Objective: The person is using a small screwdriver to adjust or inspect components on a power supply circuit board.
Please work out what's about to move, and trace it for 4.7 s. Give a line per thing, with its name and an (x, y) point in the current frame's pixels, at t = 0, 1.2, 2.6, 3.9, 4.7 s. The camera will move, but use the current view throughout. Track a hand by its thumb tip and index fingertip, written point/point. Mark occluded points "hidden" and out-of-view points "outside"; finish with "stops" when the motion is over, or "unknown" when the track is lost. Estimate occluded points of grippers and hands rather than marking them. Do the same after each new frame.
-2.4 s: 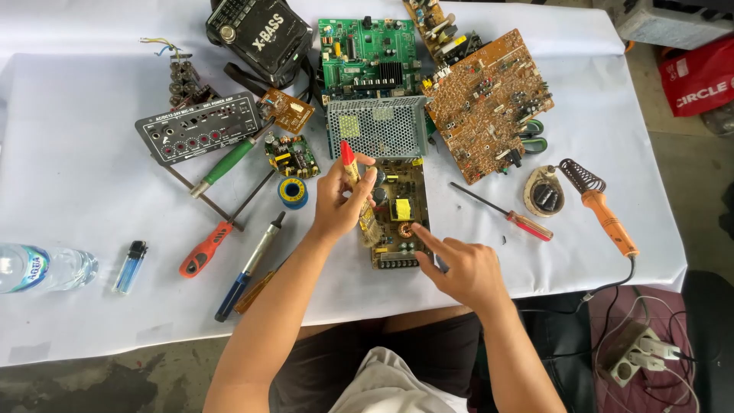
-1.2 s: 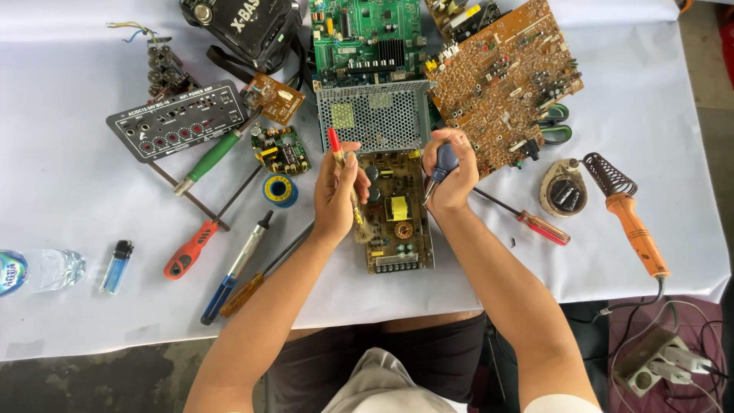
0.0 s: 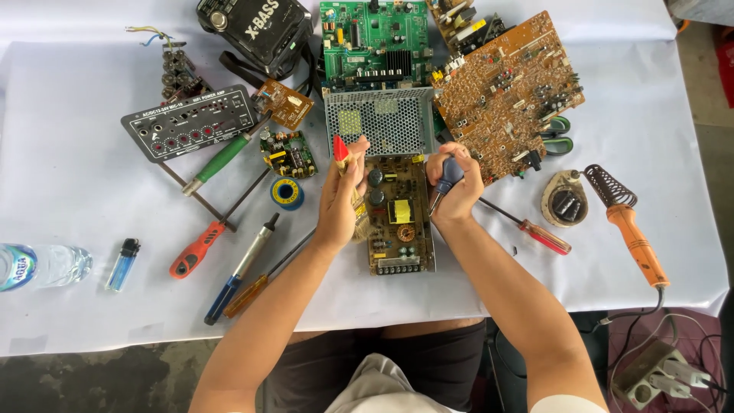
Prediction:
wooden paintbrush with red tip: (351, 187) (343, 251) (269, 261) stops
left hand: (351, 165)/(368, 150) (367, 270)/(387, 255) (277, 283)/(282, 270) (257, 279)/(258, 261) (245, 274)/(233, 261)
right hand: (458, 154)/(445, 148) (449, 142)/(437, 136) (441, 143)/(432, 140) stops

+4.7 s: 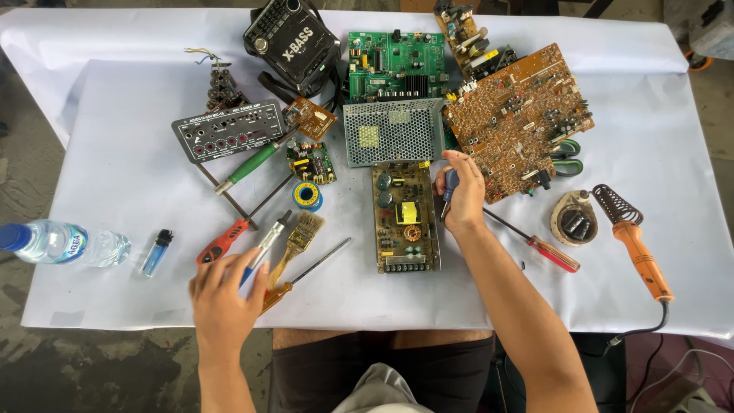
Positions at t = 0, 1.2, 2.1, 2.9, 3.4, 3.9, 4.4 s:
small screwdriver with blue-grey handle: (448, 189) (449, 190) (451, 191) (453, 189) (442, 200) (429, 217) (435, 240)
blue and silver desoldering pump: (258, 255) (396, 210) (425, 223) (421, 218) (400, 210) (363, 181) (375, 191)
left hand: (265, 266)/(256, 252) (371, 197)/(399, 164) (428, 229)/(460, 246) (414, 223)/(422, 267) (390, 207)/(402, 250) (338, 165)/(381, 201) (376, 197)/(410, 221)
right hand: (452, 159)/(446, 157) (452, 158)/(443, 155) (456, 159)/(448, 156) (458, 157)/(450, 154) (440, 208)/(430, 165) (421, 228)/(407, 186) (429, 243)/(428, 216)

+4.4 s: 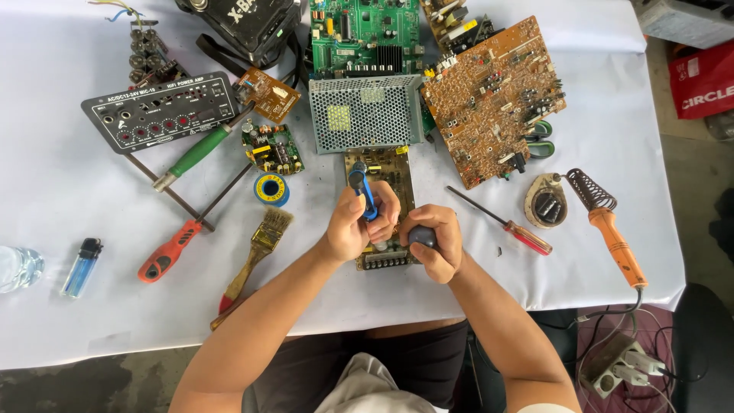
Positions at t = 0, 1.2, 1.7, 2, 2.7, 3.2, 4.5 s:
small screwdriver with blue-grey handle: (420, 237) (421, 251) (422, 252) (423, 258) (426, 260) (432, 263) (416, 248)
left hand: (357, 196)/(394, 220) (372, 197)/(391, 215) (372, 196)/(391, 211) (373, 197)/(390, 213) (373, 199)/(390, 214) (371, 198)/(389, 213) (367, 199)/(385, 215)
right hand: (413, 241)/(411, 213) (410, 257)/(410, 241) (413, 269)/(386, 252) (412, 283)/(404, 265) (431, 286)/(409, 265) (437, 277)/(417, 271) (419, 262)/(400, 245)

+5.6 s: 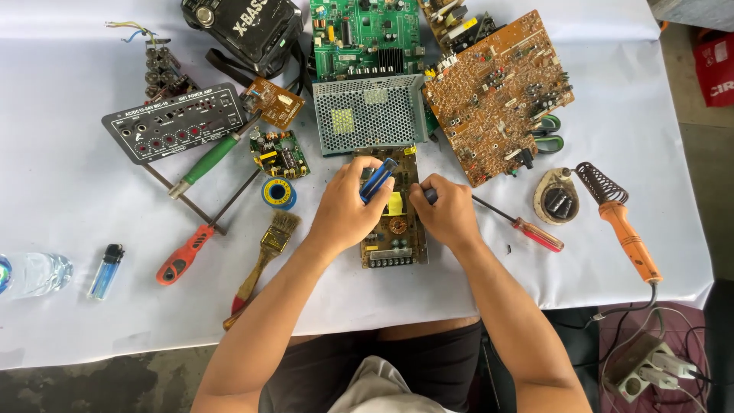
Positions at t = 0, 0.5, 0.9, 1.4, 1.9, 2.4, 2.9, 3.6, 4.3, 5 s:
small screwdriver with blue-grey handle: (429, 195) (430, 193) (429, 193) (460, 191) (458, 224) (434, 231) (419, 247) (425, 245) (427, 244) (418, 247)
blue and silver desoldering pump: (374, 185) (372, 182) (357, 187) (396, 228) (371, 234) (369, 238) (358, 222) (365, 232) stops
left hand: (391, 183)/(378, 167) (388, 178)/(376, 166) (396, 196)/(390, 166) (409, 237)/(442, 227) (343, 226)/(406, 265) (360, 244)/(401, 268) (330, 209)/(392, 244) (349, 234)/(393, 264) (332, 220)/(389, 266) (343, 225)/(390, 264)
right hand: (416, 184)/(421, 200) (418, 180)/(420, 198) (416, 179)/(416, 196) (450, 167)/(436, 175) (476, 212)/(455, 225) (434, 247)/(426, 244) (418, 266)/(416, 268) (423, 262)/(424, 266) (423, 262)/(428, 264) (412, 260)/(398, 267)

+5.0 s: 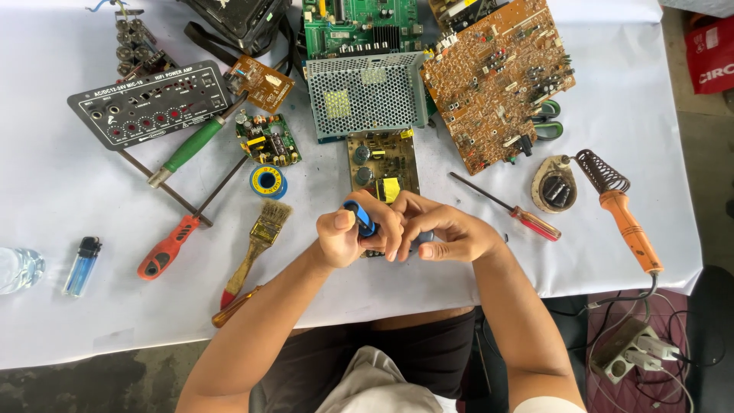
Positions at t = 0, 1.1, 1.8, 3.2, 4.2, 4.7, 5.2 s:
small screwdriver with blue-grey handle: (421, 240) (419, 243) (421, 248) (416, 241) (427, 225) (409, 234) (409, 238)
left hand: (342, 219)/(391, 257) (336, 206)/(386, 250) (336, 210)/(385, 251) (339, 219)/(388, 258) (366, 239)/(398, 269) (329, 208)/(385, 248) (331, 211)/(389, 251)
right hand: (415, 254)/(399, 261) (427, 248)/(409, 248) (425, 250)/(401, 251) (423, 253)/(402, 242) (432, 242)/(422, 214) (408, 254)/(398, 232) (409, 254)/(400, 235)

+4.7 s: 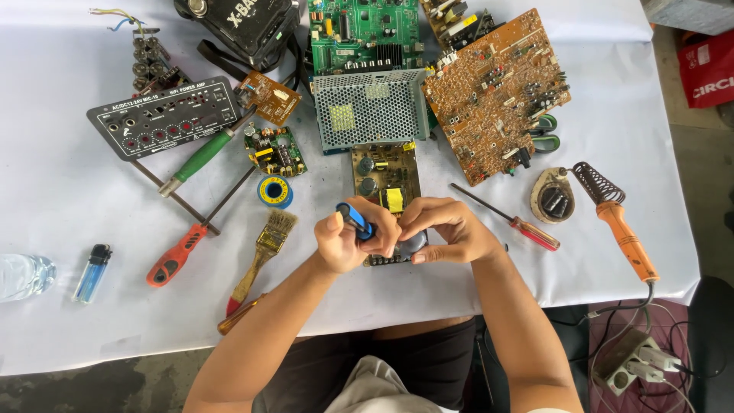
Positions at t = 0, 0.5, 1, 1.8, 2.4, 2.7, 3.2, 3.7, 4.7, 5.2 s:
small screwdriver with blue-grey handle: (412, 242) (412, 245) (418, 254) (418, 254) (415, 258) (402, 264) (410, 257) (415, 258) (413, 252) (410, 247)
left hand: (335, 215)/(389, 255) (337, 218)/(393, 258) (337, 215)/(393, 257) (339, 211)/(392, 256) (327, 203)/(383, 249) (325, 202)/(382, 248) (328, 202)/(384, 249) (329, 204)/(386, 250) stops
right hand: (411, 261)/(401, 239) (412, 262)/(403, 242) (420, 276)/(409, 263) (419, 277)/(401, 258) (416, 282)/(401, 262) (406, 290)/(389, 263) (414, 262)/(396, 265) (416, 282)/(408, 261) (423, 246)/(405, 255) (412, 265)/(404, 253)

